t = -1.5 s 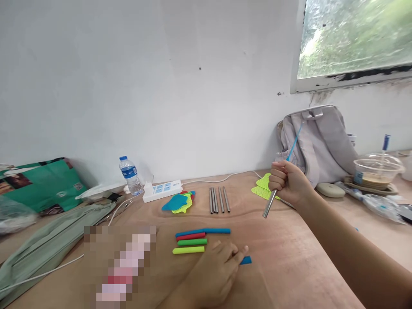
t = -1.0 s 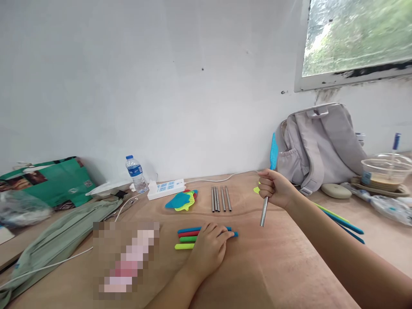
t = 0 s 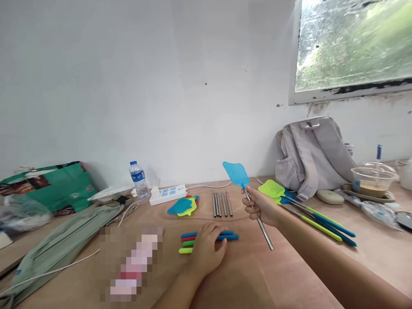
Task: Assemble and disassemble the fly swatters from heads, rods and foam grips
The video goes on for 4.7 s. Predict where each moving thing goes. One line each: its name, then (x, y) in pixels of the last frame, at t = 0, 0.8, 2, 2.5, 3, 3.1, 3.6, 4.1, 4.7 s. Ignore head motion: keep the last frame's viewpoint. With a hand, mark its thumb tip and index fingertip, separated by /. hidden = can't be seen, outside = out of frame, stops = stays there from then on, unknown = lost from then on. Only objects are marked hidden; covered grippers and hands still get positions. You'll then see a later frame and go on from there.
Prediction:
blue fly swatter head: (236, 173) (209, 198) (184, 200) (183, 204) stops
metal rod: (262, 227) (236, 203) (266, 207) (246, 197) (239, 202) (236, 202) (228, 203) stops
left hand: (223, 239)/(230, 231) (227, 206)/(233, 206) (180, 197)/(169, 192) (180, 201)/(180, 203) unknown
right hand: (244, 187)/(244, 194) (238, 206)/(238, 211) (265, 181)/(269, 193) (251, 208)/(250, 201) (242, 209)/(237, 206) (237, 209)/(233, 206) (237, 215)/(228, 208) (242, 217)/(236, 215) (276, 229)/(269, 228)

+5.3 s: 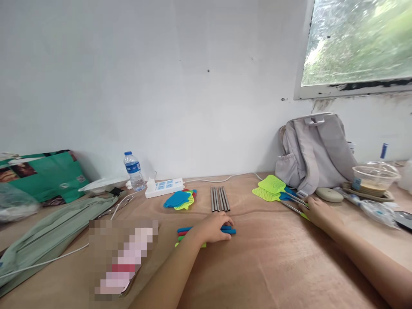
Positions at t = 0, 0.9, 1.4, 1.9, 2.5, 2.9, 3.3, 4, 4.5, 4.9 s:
blue foam grip: (228, 231) (220, 231) (215, 231) stops
lime green fly swatter head: (272, 184) (303, 191) (302, 202) (300, 213) (303, 205) (303, 205) (303, 205) (294, 193) (260, 190) (266, 183)
lime green foam grip: (299, 219) (251, 224) (262, 244) (260, 252) (236, 262) (233, 249) (228, 240) (226, 236) stops
metal rod: (297, 198) (274, 210) (274, 223) (275, 237) (277, 227) (273, 227) (272, 228) (275, 234) (291, 241) (291, 239)
left hand: (230, 240)/(234, 229) (254, 228)/(251, 222) (263, 247)/(264, 247) (258, 247)/(258, 267) (240, 250)/(243, 269) (227, 254)/(237, 252) (220, 244)/(233, 238) (216, 240)/(227, 235) stops
right hand: (300, 205)/(304, 208) (264, 214)/(265, 217) unknown

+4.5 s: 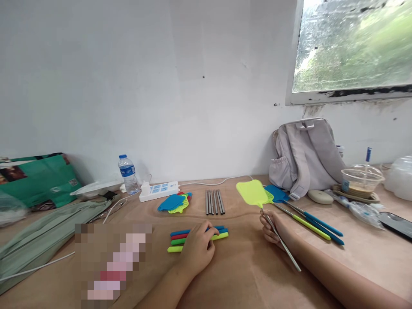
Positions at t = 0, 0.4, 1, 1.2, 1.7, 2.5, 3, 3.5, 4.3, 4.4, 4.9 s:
lime green fly swatter head: (254, 193) (259, 186) (231, 233) (228, 240) (241, 256) (232, 254) (232, 256) (226, 260) stops
lime green foam grip: (218, 237) (218, 236) (213, 238) (211, 238) (206, 240) stops
metal rod: (282, 243) (281, 241) (271, 226) (270, 226) (281, 220) (274, 223) (274, 225) (270, 227) stops
left hand: (208, 243)/(220, 237) (209, 244)/(221, 237) (229, 247)/(227, 243) (232, 244)/(229, 253) (249, 256)/(248, 246) (241, 258)/(241, 249) (240, 261)/(237, 246) (234, 265)/(231, 255) (234, 268)/(235, 251) (232, 268)/(235, 248) (230, 273)/(236, 255)
right hand: (261, 212)/(263, 218) (268, 207)/(263, 209) (255, 232)/(249, 232) (254, 235)/(248, 235) (265, 232)/(259, 233) (259, 233)/(259, 237) (261, 232)/(259, 237) (257, 236)/(257, 239) (261, 233)/(259, 236) (261, 234)/(260, 236) (265, 234)/(264, 235)

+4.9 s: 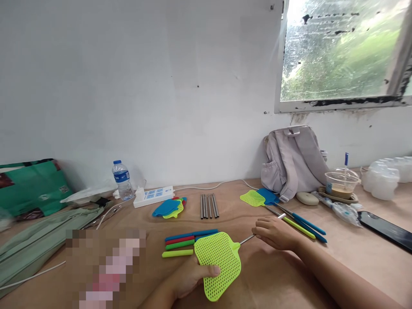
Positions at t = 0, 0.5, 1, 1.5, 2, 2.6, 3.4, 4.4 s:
lime green fly swatter head: (218, 264) (217, 263) (216, 263) (217, 267) (218, 262) (221, 268) (220, 276) (168, 225)
metal rod: (263, 229) (264, 228) (267, 231) (262, 243) (262, 231) (268, 220) (278, 220) (220, 203)
left hand: (222, 273)/(229, 257) (221, 269)/(226, 253) (223, 268)/(226, 250) (223, 279)/(228, 260) (220, 268)/(224, 270) (223, 287)/(231, 272) (223, 291)/(232, 273) (179, 231)/(176, 221)
right hand: (256, 235)/(256, 237) (254, 238)/(253, 237) (242, 251)/(238, 246) (239, 257)/(239, 259) (247, 236)/(250, 239) (278, 202)/(280, 219) (275, 200)/(273, 210) (226, 204)/(222, 204)

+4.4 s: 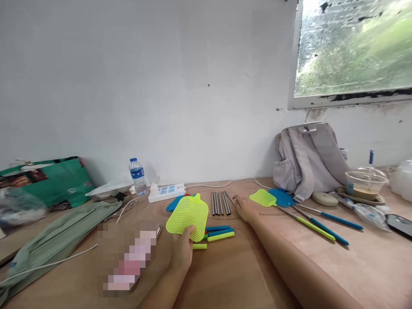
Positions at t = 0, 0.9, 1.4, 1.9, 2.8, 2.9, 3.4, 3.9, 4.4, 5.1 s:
lime green fly swatter head: (188, 217) (182, 199) (176, 202) stops
lime green fly swatter head: (263, 198) (263, 198) (263, 198) (263, 198) (179, 170) (177, 168) (172, 163) (100, 172) (146, 156) (179, 158)
lime green foam grip: (317, 229) (317, 229) (317, 229) (299, 213) (262, 214) (257, 214) (228, 215) (229, 218) (230, 220) (224, 237)
metal rod: (287, 213) (287, 213) (287, 213) (285, 211) (209, 192) (208, 192) (204, 194) (160, 187) (172, 198) (180, 207)
left hand: (195, 225)/(191, 215) (175, 201)/(178, 199) (171, 198)/(167, 196) (209, 208)/(203, 199) (201, 180)/(204, 189) (200, 178)/(204, 187) (201, 178)/(195, 191) (146, 172)/(137, 183) (165, 173)/(161, 178) (186, 177)/(186, 180)
right hand: (237, 202)/(233, 201) (266, 237)/(263, 241) (303, 220)/(300, 216) (293, 216)/(296, 220) (217, 203)/(223, 210) (214, 201)/(223, 210) (217, 201)/(219, 219) (226, 213)/(235, 228) (233, 209)/(237, 213) (237, 242)/(235, 236)

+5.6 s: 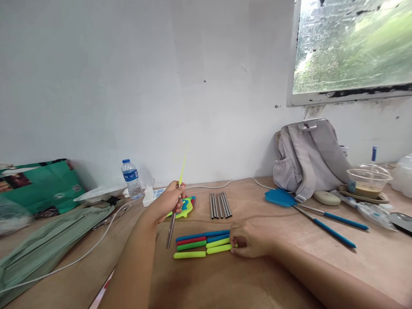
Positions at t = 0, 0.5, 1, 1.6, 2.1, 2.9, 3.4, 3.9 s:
lime green fly swatter head: (183, 167) (210, 177) (254, 204) (293, 173) (255, 189) (232, 183) (230, 188) (206, 185)
metal rod: (173, 219) (193, 192) (201, 225) (206, 212) (210, 200) (214, 214) (217, 223) (210, 210)
left hand: (190, 187)/(185, 188) (201, 193)/(199, 197) (233, 212)/(231, 220) (226, 203)/(222, 216) (210, 188)/(199, 200) (223, 198)/(221, 209) (217, 189)/(213, 202) (201, 193)/(204, 196)
right hand: (236, 252)/(234, 250) (236, 256)/(235, 252) (236, 207)/(239, 222) (274, 174)/(275, 186) (247, 200)/(247, 197) (242, 196)/(243, 188) (236, 204)/(235, 203) (231, 226)/(223, 230)

